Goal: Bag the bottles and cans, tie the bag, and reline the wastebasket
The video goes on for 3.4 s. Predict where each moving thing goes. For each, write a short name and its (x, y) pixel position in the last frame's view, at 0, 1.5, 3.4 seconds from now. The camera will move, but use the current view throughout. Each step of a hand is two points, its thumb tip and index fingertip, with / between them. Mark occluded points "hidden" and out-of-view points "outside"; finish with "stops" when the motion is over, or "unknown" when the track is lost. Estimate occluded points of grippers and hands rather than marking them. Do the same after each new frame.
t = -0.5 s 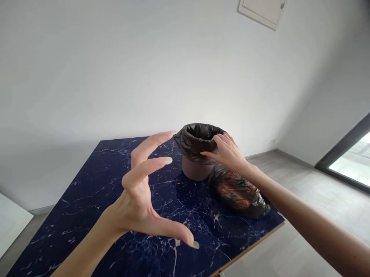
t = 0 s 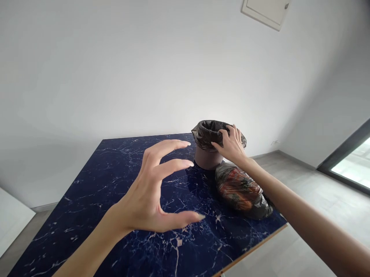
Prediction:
left hand: (202, 210)/(194, 166) (182, 185)/(184, 178) (189, 196)/(187, 187)
right hand: (213, 141)/(218, 131) (166, 190)/(161, 174) unknown

